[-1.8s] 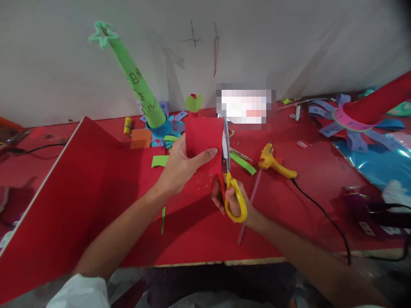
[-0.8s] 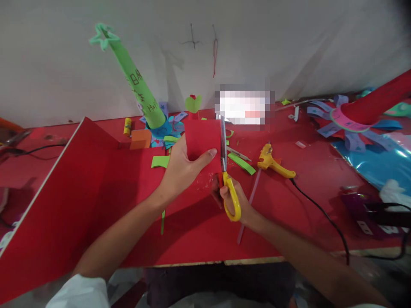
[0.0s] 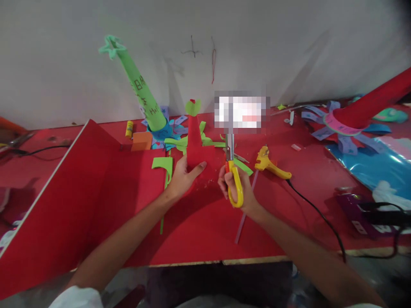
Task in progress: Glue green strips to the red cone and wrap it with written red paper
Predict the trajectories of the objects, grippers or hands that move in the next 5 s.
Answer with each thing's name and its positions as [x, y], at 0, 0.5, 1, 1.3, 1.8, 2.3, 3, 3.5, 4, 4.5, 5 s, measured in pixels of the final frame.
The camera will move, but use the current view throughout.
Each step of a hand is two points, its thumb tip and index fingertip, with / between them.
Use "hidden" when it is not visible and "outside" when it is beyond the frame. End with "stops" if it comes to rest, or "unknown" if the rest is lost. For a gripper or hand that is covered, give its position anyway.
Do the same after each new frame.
scissors with yellow and red handles: [231, 160] [231, 161] [236, 155] [234, 156] [235, 157] [233, 156] [234, 156] [233, 156] [237, 154] [232, 158] [228, 163]
small red paper piece: [201, 163] [197, 164] [185, 162] [184, 161] [186, 162] [191, 165] [188, 164] [189, 164] [187, 162] [206, 181] [206, 181]
left hand: [207, 160]/[205, 154] [199, 163]/[196, 158] [188, 157]/[187, 157] [187, 156]/[185, 156] [188, 157]/[185, 157] [191, 160]/[191, 157] [190, 158]/[190, 157] [190, 159]/[190, 158] [189, 158]/[188, 156] [192, 161]/[190, 158] [194, 164]/[195, 164]
right hand: [225, 170]/[223, 177] [237, 169]/[241, 166] [239, 165]/[245, 154] [240, 165]/[245, 156] [240, 164]/[246, 155] [239, 165]/[245, 156] [240, 164]/[246, 156] [239, 164]/[245, 157] [243, 162]/[248, 153] [239, 166]/[244, 159] [235, 169]/[242, 164]

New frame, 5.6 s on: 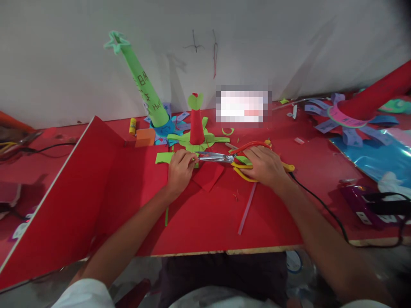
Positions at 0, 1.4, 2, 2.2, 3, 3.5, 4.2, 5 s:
left hand: [197, 158]/[197, 161] [198, 160]/[198, 163] [200, 161]/[199, 162] [198, 162]/[199, 164] [194, 158]/[194, 162] [190, 153]/[190, 155] [196, 158]/[194, 161] [199, 160]/[193, 167]

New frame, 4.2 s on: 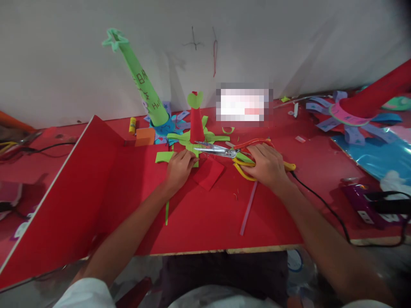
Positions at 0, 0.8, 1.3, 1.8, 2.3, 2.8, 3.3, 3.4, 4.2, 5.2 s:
scissors with yellow and red handles: [232, 153] [230, 156] [274, 161] [308, 157] [305, 158] stops
small red paper piece: [209, 174] [209, 174] [209, 174] [209, 172] [209, 173] [210, 175] [210, 178] [212, 177] [223, 175] [215, 183]
left hand: [196, 157]/[194, 160] [199, 160]/[193, 166] [207, 171]/[214, 158] [212, 181]/[219, 161] [211, 177]/[213, 161] [206, 172]/[216, 165] [209, 173]/[216, 164] [209, 172]/[212, 156] [209, 175]/[216, 171] [220, 188]/[229, 183]
right hand: [240, 160]/[244, 152] [240, 164]/[243, 154] [277, 175]/[284, 170] [304, 170]/[319, 169] [306, 169]/[317, 170] [234, 159]/[224, 150] [227, 165]/[212, 165] [225, 169]/[216, 169] [233, 167]/[236, 165] [246, 150]/[240, 149]

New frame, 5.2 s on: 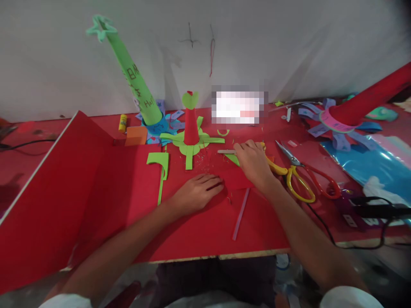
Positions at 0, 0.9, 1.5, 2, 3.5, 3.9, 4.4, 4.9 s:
white pen: [230, 151] [189, 157] [172, 162] [174, 164] [182, 166] [184, 166] stops
left hand: [214, 192]/[224, 186] [227, 201]/[227, 192] [214, 203]/[218, 191] [201, 205]/[209, 192] [197, 207]/[213, 192] [197, 207]/[212, 194] [197, 207]/[214, 192] [197, 207]/[214, 191]
right hand: [241, 154]/[235, 152] [202, 164]/[208, 164] [198, 175]/[192, 177] [200, 178]/[197, 177] [197, 178]/[200, 177] stops

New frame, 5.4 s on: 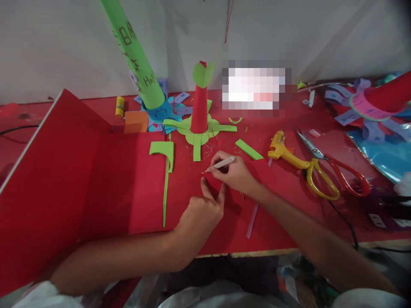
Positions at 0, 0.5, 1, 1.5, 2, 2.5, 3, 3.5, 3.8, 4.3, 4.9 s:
white pen: [220, 164] [223, 162] [222, 163] [224, 162] [229, 160] [229, 161] [228, 163] [229, 161] [229, 161] [231, 159] [232, 158]
right hand: [211, 169]/[213, 169] [212, 168]/[215, 168] [212, 168]/[214, 169] [213, 167]/[216, 168] [217, 166]/[220, 166] [218, 166]/[220, 166] [218, 168]/[220, 167] [219, 166]/[222, 165] [220, 167]/[223, 166] [220, 165]/[224, 165] [222, 162]/[226, 163]

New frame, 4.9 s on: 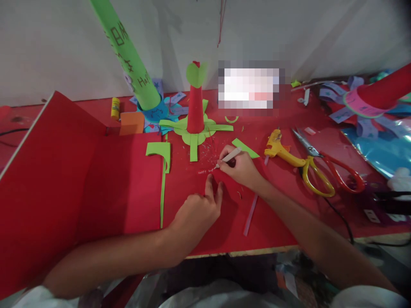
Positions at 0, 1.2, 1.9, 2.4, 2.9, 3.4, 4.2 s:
white pen: [229, 157] [232, 157] [240, 159] [237, 159] stops
left hand: [205, 201]/[220, 186] [208, 200]/[219, 186] [221, 207]/[221, 191] [225, 207]/[229, 183] stops
right hand: [219, 162]/[222, 163] [221, 162]/[226, 163] [229, 164]/[231, 164] stops

